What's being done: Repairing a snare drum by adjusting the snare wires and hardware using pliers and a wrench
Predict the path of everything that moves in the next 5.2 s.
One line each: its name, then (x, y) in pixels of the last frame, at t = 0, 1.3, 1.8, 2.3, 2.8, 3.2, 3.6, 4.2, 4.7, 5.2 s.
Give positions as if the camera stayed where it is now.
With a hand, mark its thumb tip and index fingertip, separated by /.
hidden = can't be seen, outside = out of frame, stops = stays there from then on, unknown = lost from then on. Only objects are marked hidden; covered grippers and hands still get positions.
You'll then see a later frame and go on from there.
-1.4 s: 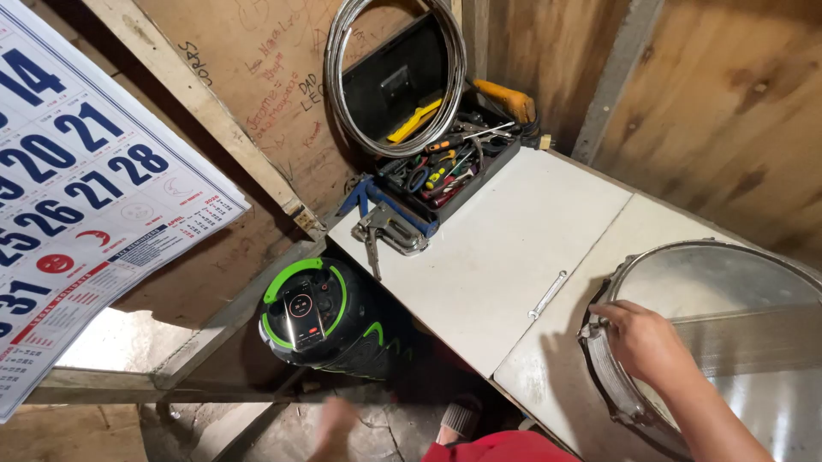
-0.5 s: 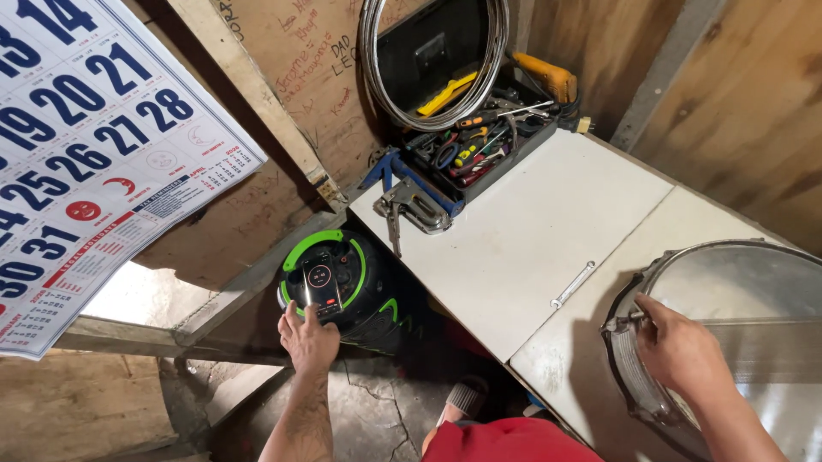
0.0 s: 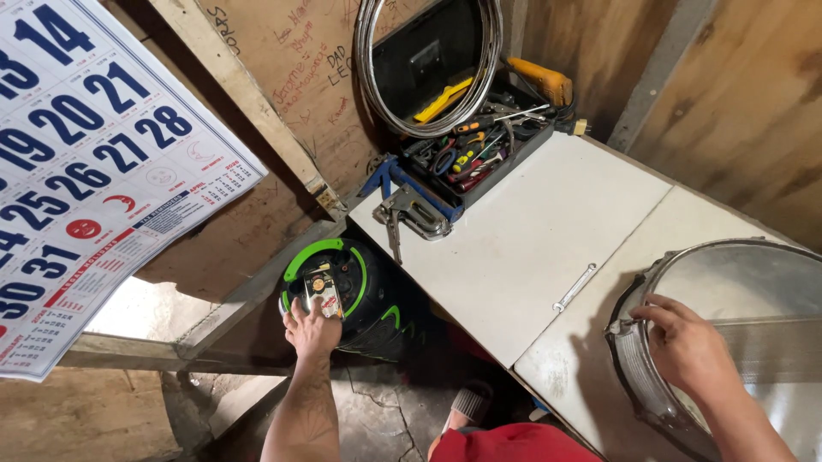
left hand: (335, 321)/(320, 298) (317, 305)/(303, 296) (308, 317)/(305, 301) (312, 317)/(306, 290) (314, 314)/(303, 288) (319, 314)/(309, 285) (315, 311)/(305, 287) (329, 291)/(321, 266) (335, 278)/(310, 264) (458, 365)/(464, 347)
right hand: (659, 328)/(633, 315) (658, 322)/(635, 315) (652, 332)/(630, 306) (654, 325)/(632, 321) (644, 330)/(637, 295) (650, 330)/(636, 296) (656, 329)/(635, 300) (642, 332)/(642, 305) (625, 320)/(632, 314) (653, 330)/(637, 296)

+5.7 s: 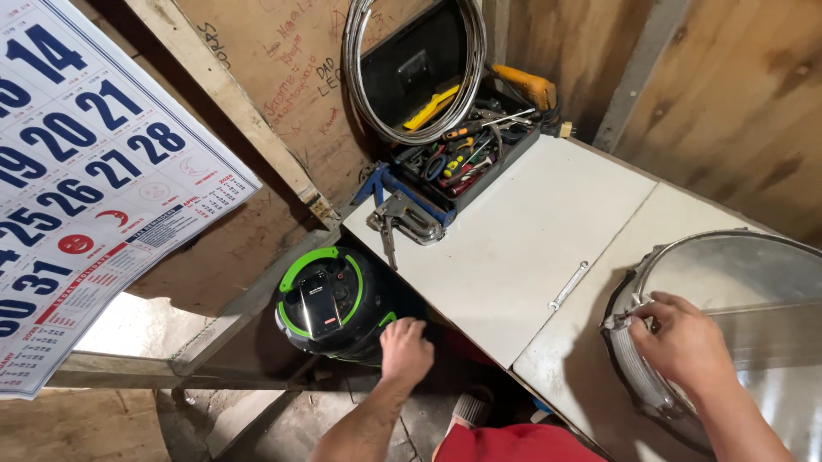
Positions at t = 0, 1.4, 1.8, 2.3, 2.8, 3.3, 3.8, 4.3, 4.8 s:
small metal drum key: (628, 318) (629, 317) (629, 315) (638, 314) (648, 313) (653, 326) (660, 324) stops
left hand: (424, 342)/(423, 323) (327, 339)/(322, 315) (330, 342)/(321, 319) (434, 367)/(434, 352) (647, 323)/(648, 311) (655, 336)/(647, 321) (657, 330)/(644, 317) (663, 307)/(662, 303) (656, 318)/(651, 305)
right hand: (635, 324)/(635, 317) (643, 327)/(629, 315) (634, 322)/(630, 310) (651, 331)/(617, 289) (678, 331)/(666, 318) (704, 380)/(710, 374) (705, 386)/(708, 377) stops

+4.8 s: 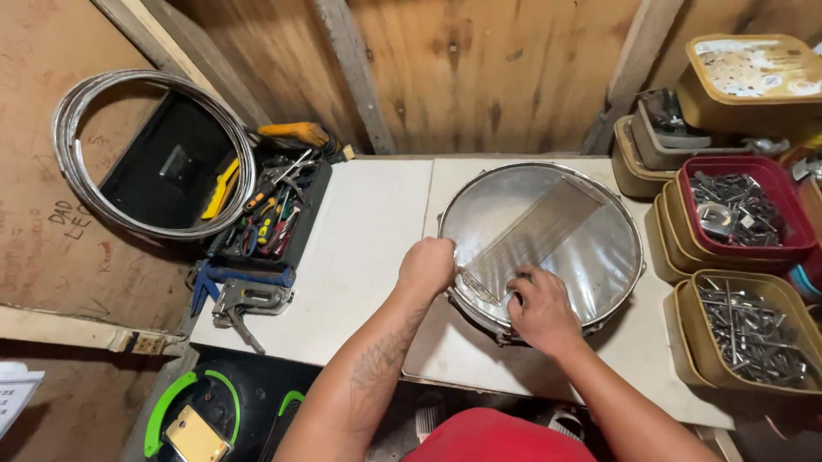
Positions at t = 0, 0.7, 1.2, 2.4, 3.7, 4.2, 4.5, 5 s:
small metal drum key: (455, 268) (442, 263) (436, 255) (452, 268) (423, 238) (413, 312) (429, 308) (435, 286)
left hand: (452, 267)/(447, 259) (440, 261)/(429, 259) (432, 257)/(433, 250) (461, 274)/(448, 266) (431, 249)/(432, 238) (419, 288)/(422, 298) (432, 291)/(436, 301) (432, 292)/(439, 291)
right hand: (515, 298)/(511, 288) (514, 298)/(511, 289) (515, 298)/(511, 289) (511, 294)/(509, 288) (497, 292)/(499, 285) (437, 275)/(440, 274) stops

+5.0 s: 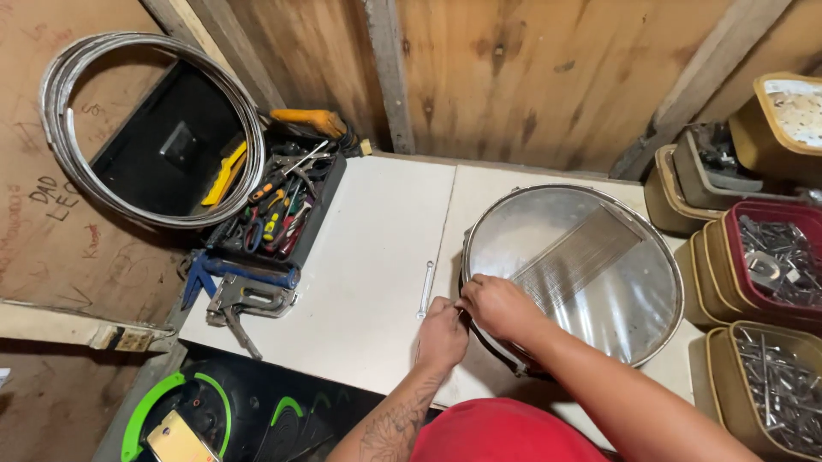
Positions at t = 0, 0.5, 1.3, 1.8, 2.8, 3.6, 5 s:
chrome snare drum: (572, 278) (573, 281) (572, 284) (572, 300) stops
small metal drum key: (459, 312) (460, 306) (462, 307) (468, 342) stops
left hand: (456, 318)/(463, 317) (464, 318)/(463, 312) (456, 315)/(468, 316) (466, 352)/(472, 342) stops
right hand: (466, 304)/(470, 300) (465, 307)/(468, 302) (466, 310)/(471, 307) (474, 342)/(468, 339) stops

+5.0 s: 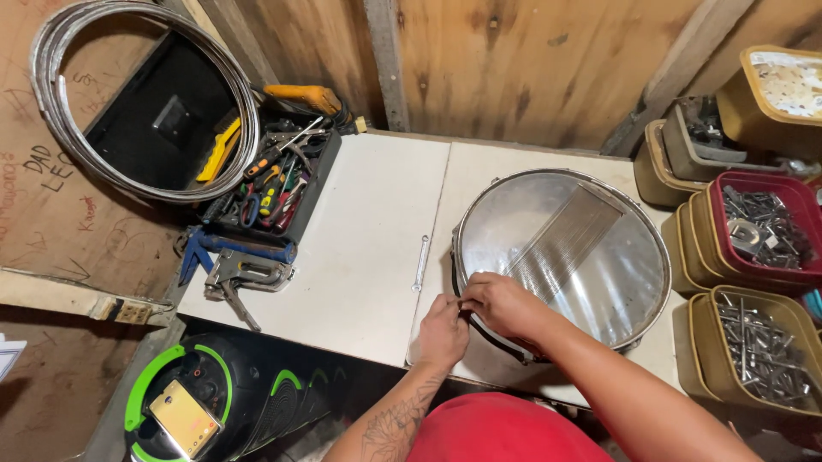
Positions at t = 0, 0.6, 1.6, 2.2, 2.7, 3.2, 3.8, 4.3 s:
small metal drum key: (460, 305) (462, 305) (461, 307) (460, 311) (461, 308) (460, 308) (461, 311) (475, 286)
left hand: (458, 319)/(465, 311) (457, 317)/(467, 313) (459, 317)/(467, 309) (462, 320)/(465, 308) (462, 317)/(466, 310) (459, 318)/(472, 312) (461, 319)/(468, 311) (468, 305)/(468, 302)
right hand: (466, 307)/(464, 303) (465, 304)/(468, 299) (467, 305)/(466, 301) (463, 312)/(472, 297) (466, 306)/(461, 301) (466, 306)/(467, 300) (466, 310)/(464, 306) (528, 312)/(526, 299)

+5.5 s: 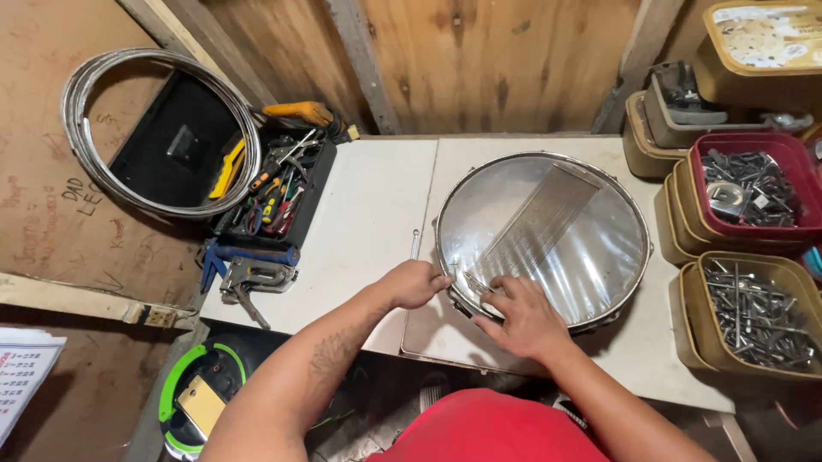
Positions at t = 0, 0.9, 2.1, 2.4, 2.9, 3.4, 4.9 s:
chrome snare drum: (542, 243) (539, 240) (517, 238) (518, 238) (525, 237) (524, 237) (480, 223)
small metal drum key: (446, 278) (426, 280) (445, 289) (448, 298) (407, 303) stops
left hand: (451, 280)/(436, 290) (426, 283)/(430, 284) (434, 294)/(439, 286) (443, 299)/(444, 295) (367, 264)/(367, 256) (284, 220)/(286, 215) (211, 215)/(218, 213)
right hand: (475, 318)/(485, 301) (471, 318)/(476, 300) (453, 293)/(439, 276) (447, 293)/(438, 276) (468, 312)/(484, 306) (475, 310)/(487, 303) (446, 295)/(461, 296)

